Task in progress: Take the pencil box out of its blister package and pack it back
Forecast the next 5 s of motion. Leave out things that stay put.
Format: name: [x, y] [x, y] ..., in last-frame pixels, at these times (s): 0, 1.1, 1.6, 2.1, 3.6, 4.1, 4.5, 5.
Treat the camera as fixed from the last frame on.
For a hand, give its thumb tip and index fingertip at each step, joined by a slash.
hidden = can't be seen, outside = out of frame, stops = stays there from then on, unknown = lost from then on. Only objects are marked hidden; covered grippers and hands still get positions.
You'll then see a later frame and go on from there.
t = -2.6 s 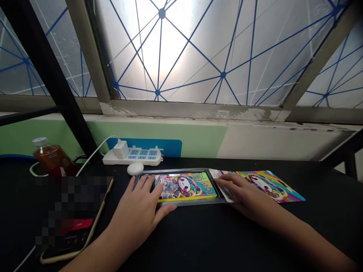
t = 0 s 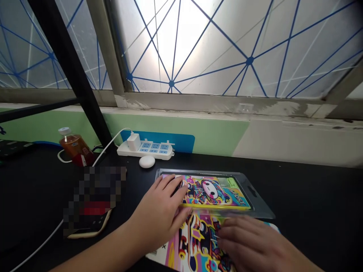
colorful cartoon pencil box with green interior: [205, 193] [199, 188] [230, 210] [219, 270] outside outside [227, 271] outside
printed cardboard backing card: [213, 246] [225, 252] stops
clear plastic blister tray: [212, 194] [207, 190] [203, 187] stops
left hand: [188, 207]/[189, 189] [189, 204]/[186, 176] [177, 211]/[195, 198] outside/[169, 231] outside/[164, 225] outside/[167, 224] unknown
right hand: [232, 243]/[219, 238] [222, 197]/[218, 175] unknown

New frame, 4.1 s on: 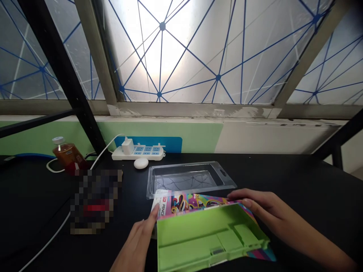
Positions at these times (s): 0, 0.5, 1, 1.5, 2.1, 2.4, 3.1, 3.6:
right hand: [240, 200]/[228, 200] [247, 234]/[233, 204] [227, 206]/[222, 206] [193, 210]/[190, 216] [241, 252]/[226, 247] unknown

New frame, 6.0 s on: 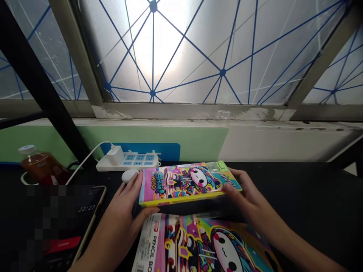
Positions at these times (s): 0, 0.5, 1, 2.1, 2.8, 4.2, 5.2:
colorful cartoon pencil box with green interior: [190, 184] [186, 191] [186, 199] [166, 199] [166, 199] [166, 199] hidden
printed cardboard backing card: [204, 246] [204, 246] [204, 246] [214, 257] [269, 221] [235, 226] [211, 221]
clear plastic blister tray: [193, 208] [193, 208] [193, 208] [170, 201] [168, 212] [178, 227] hidden
left hand: [148, 200]/[141, 173] [149, 206]/[145, 179] [155, 216]/[149, 191] [156, 213]/[160, 194] [157, 217]/[162, 198] [180, 237]/[179, 208] [167, 210]/[150, 182]
right hand: [225, 180]/[221, 171] [216, 200]/[215, 175] [215, 205]/[210, 180] [218, 240]/[227, 239] [250, 190]/[262, 200] [227, 187]/[235, 201] [192, 194]/[193, 188]

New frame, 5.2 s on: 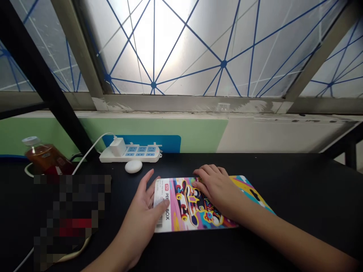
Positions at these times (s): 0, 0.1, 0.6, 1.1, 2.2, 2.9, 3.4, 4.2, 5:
colorful cartoon pencil box with green interior: hidden hidden hidden hidden [193, 174] [189, 186] [194, 194] [193, 193] hidden
printed cardboard backing card: [211, 202] [207, 200] [212, 201] [205, 212] [195, 186] [193, 205] [197, 195] [197, 201] [199, 195]
clear plastic blister tray: hidden hidden hidden hidden [193, 172] [191, 189] [196, 194] [196, 192] hidden
left hand: [170, 194]/[153, 171] [165, 189]/[149, 168] [163, 185]/[159, 177] [166, 190]/[168, 200] [149, 177]/[149, 185] [165, 203]/[163, 177] [162, 211]/[173, 180] [163, 198]/[169, 185] [174, 225]/[180, 195]
right hand: [194, 182]/[194, 176] [192, 179]/[193, 172] [203, 227]/[191, 193] [227, 209]/[214, 181] [229, 180]/[239, 177] [212, 197]/[208, 171] [221, 206]/[214, 167] [229, 194]/[221, 186] [207, 222]/[193, 186]

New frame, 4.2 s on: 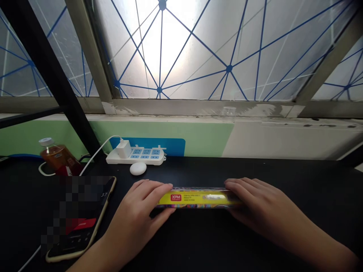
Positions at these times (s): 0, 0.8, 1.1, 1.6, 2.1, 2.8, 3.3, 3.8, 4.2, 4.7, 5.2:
colorful cartoon pencil box with green interior: [197, 198] hidden hidden [189, 202] [189, 202] [189, 202] [189, 202] [193, 201] [188, 196] stops
printed cardboard backing card: [201, 206] [203, 200] [209, 201] [231, 198] [246, 192] [261, 202] [241, 226] [217, 255] [209, 241] [209, 235] [209, 235]
clear plastic blister tray: [200, 196] hidden hidden [171, 201] [191, 202] [194, 203] [200, 199] [200, 197] [196, 194] [191, 192] [197, 193]
left hand: [167, 201]/[173, 188] [177, 230]/[184, 200] [178, 235]/[175, 187] [179, 221]/[176, 187] [178, 218]/[181, 192] [181, 233]/[182, 199] [182, 228]/[183, 199] [176, 213]/[182, 197] [173, 214]/[181, 195] [177, 216]/[180, 195] [172, 207]/[175, 181]
right hand: [235, 201]/[226, 192] [211, 229]/[197, 191] [219, 231]/[202, 201] [206, 233]/[192, 199] [210, 229]/[200, 189] [234, 211]/[212, 196] unknown

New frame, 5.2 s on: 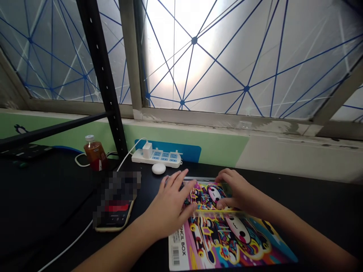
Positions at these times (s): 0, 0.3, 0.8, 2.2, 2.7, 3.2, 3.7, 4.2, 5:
colorful cartoon pencil box with green interior: [204, 196] [202, 191] [223, 260] [241, 245] [245, 271] outside outside outside outside
left hand: [193, 203]/[196, 182] [182, 191]/[189, 172] outside/[195, 240] unknown
right hand: [216, 203]/[217, 185] [222, 195]/[221, 184] outside/[240, 260] [273, 228]/[262, 220] outside/[290, 250] [280, 269]/[272, 251] [225, 253]/[218, 238] [247, 253]/[233, 248] outside/[295, 269]

